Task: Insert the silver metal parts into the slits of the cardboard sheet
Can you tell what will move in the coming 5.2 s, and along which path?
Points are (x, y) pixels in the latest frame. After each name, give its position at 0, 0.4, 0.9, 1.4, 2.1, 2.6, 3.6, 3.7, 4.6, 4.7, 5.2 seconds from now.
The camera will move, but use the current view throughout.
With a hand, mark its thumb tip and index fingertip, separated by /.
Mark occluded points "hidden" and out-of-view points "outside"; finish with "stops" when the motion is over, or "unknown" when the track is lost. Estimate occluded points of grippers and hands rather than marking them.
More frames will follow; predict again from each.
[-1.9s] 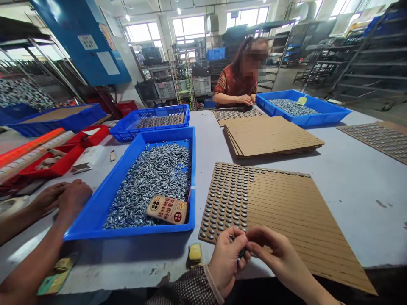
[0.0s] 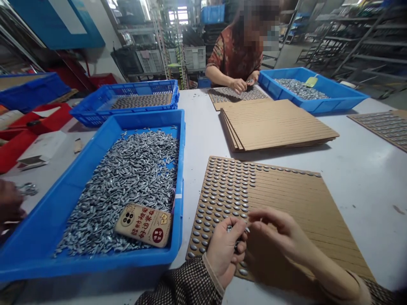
silver oval metal part: (247, 224) (244, 218) (258, 192) (252, 188) (251, 190) (253, 190) (253, 190) (253, 190) hidden hidden hidden
silver oval metal part: hidden hidden hidden hidden hidden (241, 221) (258, 200) (254, 196) (252, 192) (250, 193) (253, 197)
left hand: (246, 220)/(242, 228) (246, 220)/(244, 229) (241, 230)/(243, 226) (243, 231)/(245, 228) (245, 223)/(245, 227) (246, 222)/(246, 227) (240, 223)/(246, 224) (241, 227)/(245, 224) (239, 231)/(242, 222) (240, 231)/(241, 223) (238, 227)/(242, 217)
right hand: (256, 219)/(249, 215) (253, 231)/(244, 219) (261, 194)/(258, 193) (256, 190)/(251, 191) (254, 189)/(250, 191) (247, 229)/(241, 221) (262, 206)/(258, 206) (258, 198)/(255, 199) (254, 195)/(250, 196) (254, 195)/(249, 195) (250, 216)/(245, 214)

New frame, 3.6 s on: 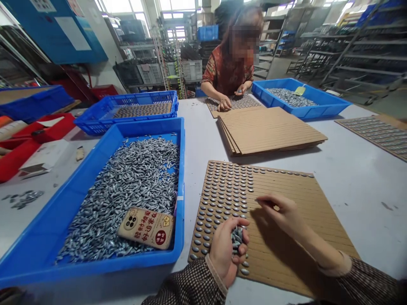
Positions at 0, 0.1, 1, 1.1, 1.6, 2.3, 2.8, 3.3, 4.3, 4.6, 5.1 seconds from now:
handful of silver metal parts: (237, 240) (238, 241) (239, 239) (237, 241) (238, 238) (238, 239) (240, 240) (239, 244) (220, 228) (227, 234) (231, 240)
silver oval metal part: (256, 200) (253, 196) (250, 193) (249, 194) (251, 196) (251, 196) hidden hidden hidden hidden hidden
silver oval metal part: hidden hidden hidden hidden (244, 214) (247, 224) (250, 200) (251, 199) (252, 199) hidden hidden
left hand: (240, 222)/(245, 224) (241, 226)/(245, 224) (239, 229)/(242, 222) (240, 230)/(241, 223) (238, 226)/(242, 216) (248, 222)/(245, 230) (242, 226)/(242, 224) (247, 225)/(247, 223) (226, 211)/(230, 215) (230, 217)/(235, 216) (238, 215)/(238, 219)
right hand: (260, 206)/(257, 206) (256, 199)/(254, 200) (253, 196)/(249, 197) (253, 196)/(248, 197) (249, 215)/(244, 213) (254, 232)/(248, 229) (255, 200)/(251, 201) (254, 200)/(252, 203) (260, 211)/(256, 210) (255, 205)/(250, 206) (255, 195)/(247, 186)

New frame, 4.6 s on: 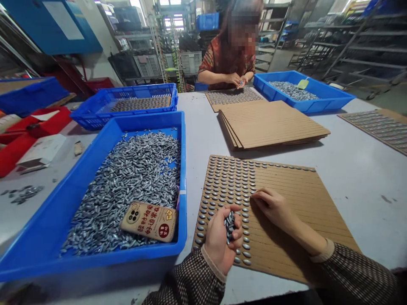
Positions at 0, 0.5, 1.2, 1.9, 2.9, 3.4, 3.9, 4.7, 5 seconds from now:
silver oval metal part: hidden hidden (242, 215) (260, 204) (255, 202) (255, 202) (255, 202) hidden hidden
silver oval metal part: hidden hidden hidden hidden (248, 215) (248, 214) (260, 210) (253, 206) (254, 204)
left hand: (232, 210)/(237, 209) (241, 208)/(240, 211) (243, 209)/(239, 216) (242, 216)/(247, 216) (246, 211)/(242, 217) (248, 212)/(243, 220) (239, 212)/(246, 213) (245, 210)/(243, 216) (249, 215)/(246, 213)
right hand: (256, 198)/(251, 200) (257, 189)/(249, 180) (246, 218)/(243, 215) (263, 208)/(259, 206) (254, 218)/(249, 215) (253, 219)/(250, 218) (264, 216)/(258, 213) (259, 208)/(253, 209) (261, 210)/(253, 208)

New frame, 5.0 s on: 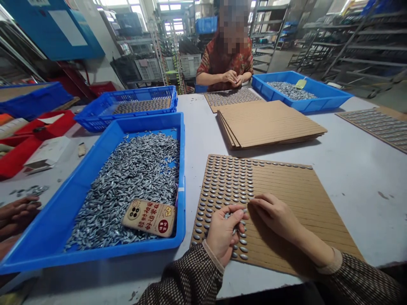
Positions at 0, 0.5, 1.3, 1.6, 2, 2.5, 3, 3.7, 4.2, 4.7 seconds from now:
handful of silver metal parts: (233, 225) (228, 223) (228, 223) (230, 223) (228, 220) (233, 225) (234, 228) (237, 258) (242, 262) (246, 267)
silver oval metal part: hidden hidden hidden (241, 211) (242, 212) (247, 218) (257, 212) (251, 212) stops
left hand: (245, 210)/(242, 209) (231, 201)/(231, 205) (233, 201)/(235, 208) (240, 205)/(241, 207) (242, 208)/(236, 212) (247, 213)/(242, 221) (236, 204)/(238, 212) (244, 237)/(251, 246) (254, 245)/(254, 257) (254, 253)/(257, 263)
right hand: (258, 207)/(250, 205) (259, 214)/(254, 214) (258, 212)/(249, 212) (251, 219)/(246, 215) (248, 218)/(243, 213) (251, 226)/(244, 219) (264, 221)/(258, 213) (256, 215)/(251, 217) (258, 241)/(251, 234) (262, 249)/(251, 243)

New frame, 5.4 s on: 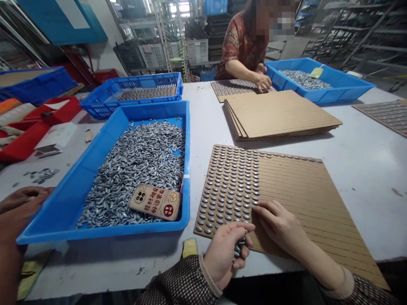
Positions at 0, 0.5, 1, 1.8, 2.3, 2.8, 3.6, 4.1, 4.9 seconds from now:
handful of silver metal parts: (239, 246) (236, 243) (232, 244) (238, 266) (245, 282) (240, 278) (243, 283) (246, 294) (239, 277)
silver oval metal part: hidden hidden (244, 229) (254, 214) (255, 211) (254, 213) (257, 217) (257, 217) hidden
silver oval metal part: hidden hidden hidden hidden hidden hidden hidden (254, 262) (255, 220)
left hand: (247, 230)/(251, 228) (244, 222)/(245, 227) (247, 227)/(242, 229) (241, 240)/(248, 239) (249, 258)/(254, 257) (241, 255)/(248, 252) (246, 256)/(255, 248) (257, 265)/(259, 273) (243, 257)/(246, 254)
right hand: (262, 214)/(252, 210) (261, 213)/(253, 211) (253, 241)/(245, 228) (261, 218)/(255, 217) (258, 215)/(256, 215) (259, 217)/(255, 217) (259, 267)/(248, 265) (269, 278)/(254, 268) (264, 226)/(253, 222)

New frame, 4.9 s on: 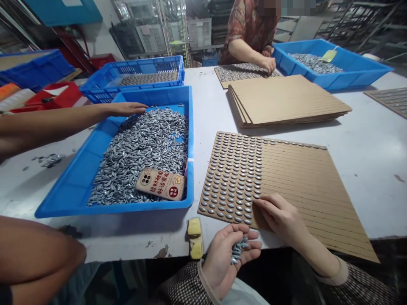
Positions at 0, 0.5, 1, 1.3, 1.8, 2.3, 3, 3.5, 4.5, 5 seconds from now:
silver oval metal part: hidden hidden hidden hidden (249, 238) (256, 209) (256, 209) (257, 208) hidden hidden
silver oval metal part: hidden hidden hidden hidden hidden hidden hidden (251, 233) (256, 212) (255, 212)
left hand: (243, 232)/(246, 230) (236, 227)/(246, 228) (236, 224)/(249, 221) (240, 226)/(252, 223) (249, 238)/(247, 239) (236, 231)/(246, 230) (237, 225)/(246, 221) (249, 234)/(251, 233) (234, 228)/(244, 228) (233, 225)/(244, 222)
right hand: (263, 206)/(253, 203) (263, 208)/(253, 204) (252, 242)/(239, 231) (251, 243)/(243, 239) (257, 243)/(251, 243) (265, 213)/(259, 212) (263, 221)/(252, 211) (262, 238)/(252, 233) (262, 218)/(255, 216) (264, 221)/(254, 213)

